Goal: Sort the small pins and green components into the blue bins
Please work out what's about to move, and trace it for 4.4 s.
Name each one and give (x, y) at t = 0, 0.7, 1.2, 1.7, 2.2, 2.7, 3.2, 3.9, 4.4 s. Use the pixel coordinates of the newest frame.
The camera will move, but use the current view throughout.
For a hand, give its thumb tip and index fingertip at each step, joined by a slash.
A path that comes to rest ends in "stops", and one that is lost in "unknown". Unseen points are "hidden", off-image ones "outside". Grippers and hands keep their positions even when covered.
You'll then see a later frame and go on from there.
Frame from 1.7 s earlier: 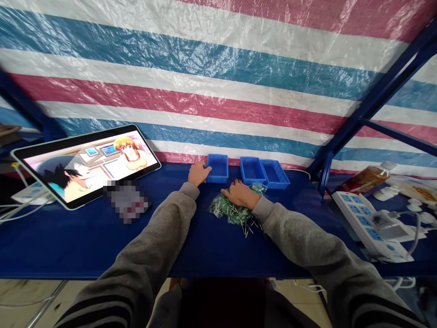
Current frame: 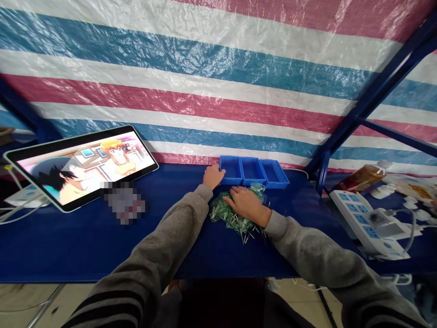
pile of green components: (232, 213) (239, 206) (245, 206) (246, 205) (246, 204) (247, 203) (245, 201) stops
pile of small metal pins: (251, 232) (251, 232) (258, 222) (259, 219) (258, 219) (258, 214) (256, 213) (254, 212) (252, 212)
left hand: (224, 170)/(221, 173) (252, 256)/(260, 213) (254, 235)/(254, 201) unknown
right hand: (223, 198)/(229, 196) (270, 242)/(278, 209) (257, 220)/(261, 195) (260, 222)/(263, 195) (255, 230)/(259, 199) (254, 220)/(257, 193) unknown

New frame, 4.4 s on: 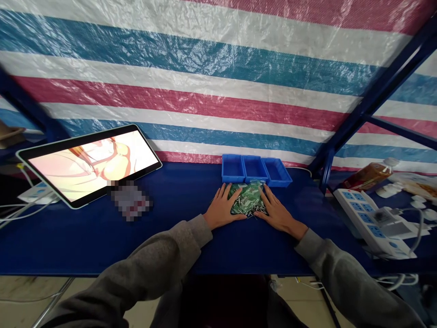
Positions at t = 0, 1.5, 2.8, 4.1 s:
right hand: (254, 212)/(259, 187) (267, 177)/(262, 178) unknown

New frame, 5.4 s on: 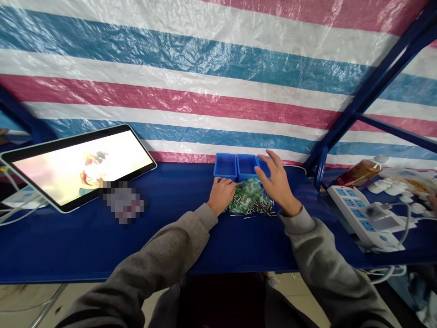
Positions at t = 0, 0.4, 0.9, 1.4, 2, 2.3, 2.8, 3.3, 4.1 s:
small green component packet: hidden (235, 176) (239, 179) (240, 182) (234, 178) (237, 184) (236, 183) (236, 185) (232, 186)
left hand: (235, 186)/(237, 188) (231, 175)/(232, 175) (235, 182)/(235, 176) (236, 183)/(236, 174) (233, 180)/(230, 186) (234, 181)/(234, 177) (235, 185)/(234, 182) (232, 180)/(231, 178) (229, 177)/(232, 182)
right hand: (256, 168)/(257, 155) (243, 172)/(242, 164) (243, 179)/(247, 183) (247, 181)/(240, 178) (247, 181)/(239, 175) (244, 184)/(239, 180) (243, 183)/(240, 185) (244, 184)/(238, 185) (240, 185)/(238, 186)

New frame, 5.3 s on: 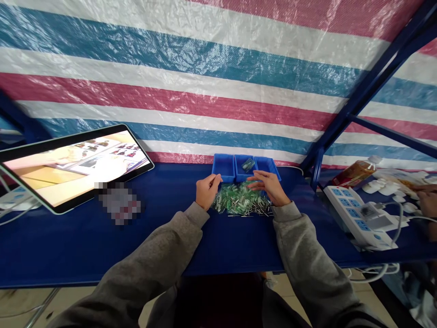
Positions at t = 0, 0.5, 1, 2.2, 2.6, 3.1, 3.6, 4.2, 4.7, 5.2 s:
pile of green components: (238, 198) (241, 198) (243, 200) (245, 203) (245, 205) (245, 204) (245, 201) (243, 202) (243, 200) (243, 198)
pile of small metal pins: (257, 209) (257, 209) (253, 211) (254, 213) (256, 214) (260, 215) (255, 216) (250, 214) (249, 212) (248, 211)
left hand: (220, 176)/(222, 184) (228, 187)/(231, 186) (237, 194)/(240, 188) (245, 190)/(243, 190) (244, 191)/(244, 189) (243, 191)/(244, 186) (242, 238)/(246, 200) (238, 222)/(242, 192) unknown
right hand: (253, 173)/(252, 173) (253, 182)/(250, 182) (251, 186)/(246, 185) (252, 186)/(247, 185) (253, 188)/(246, 186) (258, 187)/(251, 183) (254, 227)/(258, 197) (248, 217)/(250, 189) unknown

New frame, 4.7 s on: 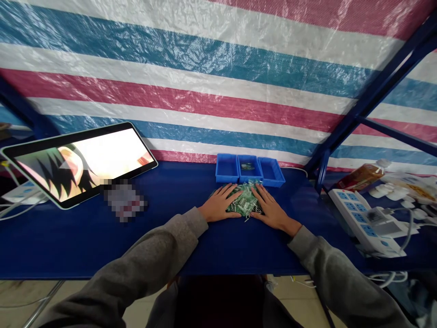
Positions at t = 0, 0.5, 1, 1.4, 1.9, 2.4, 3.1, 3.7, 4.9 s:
small metal pin: hidden hidden hidden hidden (242, 230) (242, 230) (242, 234) (242, 180) (241, 179)

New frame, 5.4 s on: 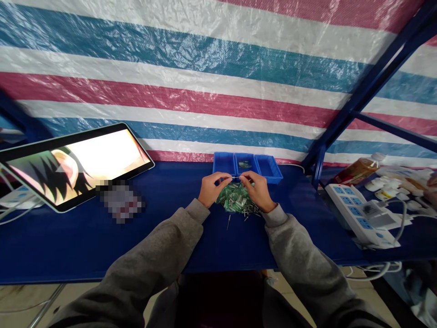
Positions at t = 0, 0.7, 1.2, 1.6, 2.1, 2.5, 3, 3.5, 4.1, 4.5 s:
small metal pin: (228, 222) (228, 222) (228, 222) (228, 222) (228, 222) (228, 222) (228, 222) (228, 222) (219, 219) (238, 183)
left hand: (232, 179)/(232, 179) (233, 180)/(232, 180) (232, 179)/(231, 178) (230, 176)/(229, 176) (233, 179)/(233, 178) (234, 180)/(235, 178) (232, 178)/(232, 175) (225, 158)/(223, 157) (230, 181)/(231, 182) (228, 177)/(231, 175)
right hand: (240, 177)/(239, 181) (242, 176)/(240, 181) (241, 177)/(239, 181) (242, 176)/(239, 181) (246, 174)/(241, 179) (247, 173)/(242, 178) (239, 180)/(236, 183) (245, 173)/(241, 176) (222, 223)/(223, 225) (241, 187)/(242, 189)

